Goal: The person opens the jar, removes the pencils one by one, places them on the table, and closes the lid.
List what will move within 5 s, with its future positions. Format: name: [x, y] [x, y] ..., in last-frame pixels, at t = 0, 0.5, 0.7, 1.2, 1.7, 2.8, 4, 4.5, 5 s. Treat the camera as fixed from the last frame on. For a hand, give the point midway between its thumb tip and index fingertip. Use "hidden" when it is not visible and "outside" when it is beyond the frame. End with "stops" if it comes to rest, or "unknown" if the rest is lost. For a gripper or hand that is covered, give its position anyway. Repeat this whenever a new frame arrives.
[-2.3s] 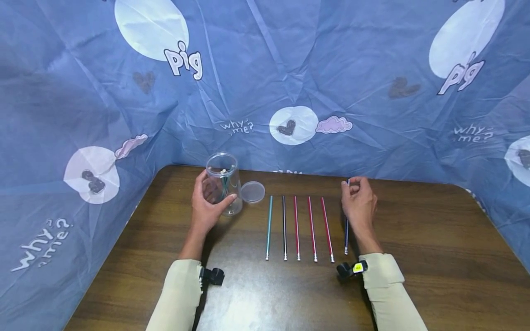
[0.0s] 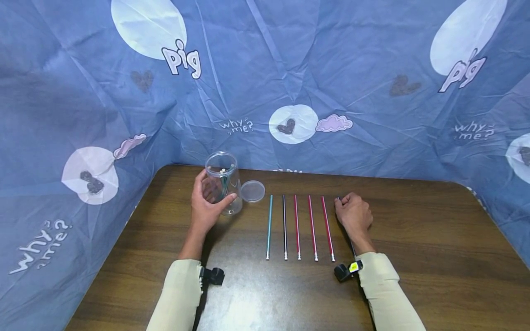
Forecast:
right hand: [334, 200] [335, 201] [335, 201] [335, 201] [334, 196] [307, 196] [276, 203] [265, 198] [253, 186]

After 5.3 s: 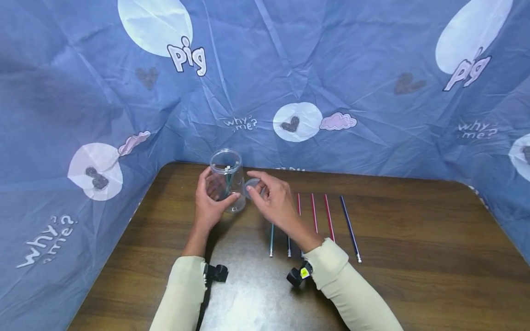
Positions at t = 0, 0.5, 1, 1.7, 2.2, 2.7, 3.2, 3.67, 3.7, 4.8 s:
black pencil: hidden hidden hidden hidden hidden [226, 186] [226, 183] [230, 173] [230, 173] [232, 165]
right hand: [246, 179] [237, 174] [232, 169] [227, 167] [225, 170] [225, 171] [225, 165] [232, 153] [233, 152] [240, 146]

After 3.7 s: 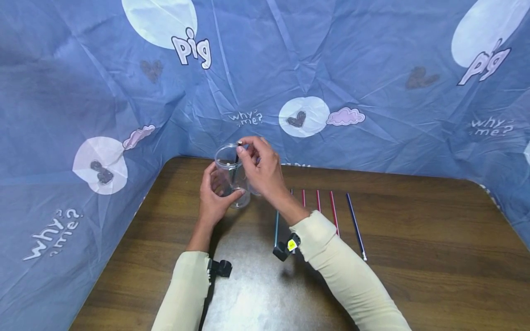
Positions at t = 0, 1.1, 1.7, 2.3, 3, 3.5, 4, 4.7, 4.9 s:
black pencil: [234, 168] [237, 161] [239, 158] [241, 156] [245, 152] [253, 144] [272, 150] [299, 167] [303, 175]
right hand: [238, 147] [245, 141] [249, 142] [252, 141] [257, 138] [268, 133] [290, 141] [316, 150] [318, 156]

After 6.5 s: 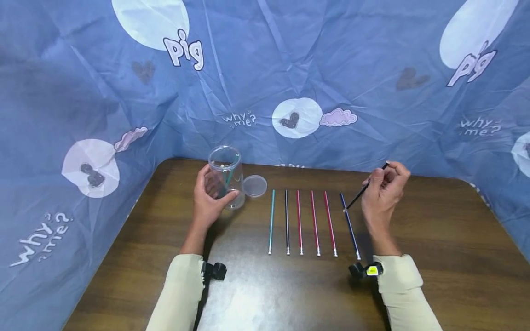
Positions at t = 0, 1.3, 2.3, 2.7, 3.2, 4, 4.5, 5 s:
black pencil: [366, 187] [382, 195] [374, 209] [369, 219] [368, 224] stops
right hand: [374, 164] [386, 170] [367, 180] [358, 194] [356, 200] [354, 203] [354, 203] [356, 197]

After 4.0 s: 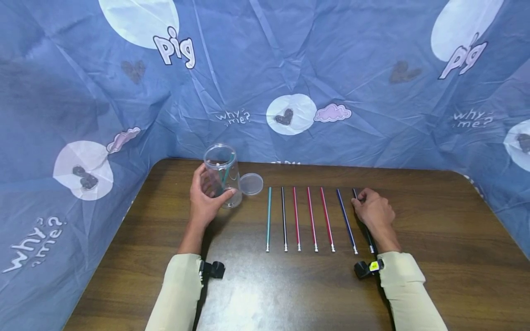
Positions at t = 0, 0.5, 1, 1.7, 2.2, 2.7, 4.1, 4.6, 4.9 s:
right hand: [350, 198] [350, 198] [352, 192] [314, 181] [270, 195] [239, 174] [215, 168] stops

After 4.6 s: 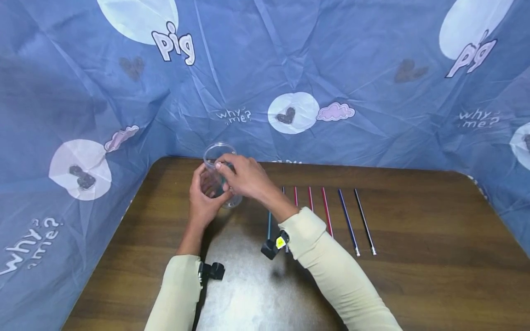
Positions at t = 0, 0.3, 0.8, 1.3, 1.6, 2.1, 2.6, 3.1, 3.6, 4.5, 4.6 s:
green pencil: hidden hidden hidden [223, 179] [223, 178] [223, 176] [224, 173] [225, 172] [230, 161] [238, 150] [242, 150]
right hand: [216, 166] [216, 166] [217, 163] [219, 163] [219, 161] [220, 156] [221, 153] [222, 151] [232, 143] [250, 141] [256, 140]

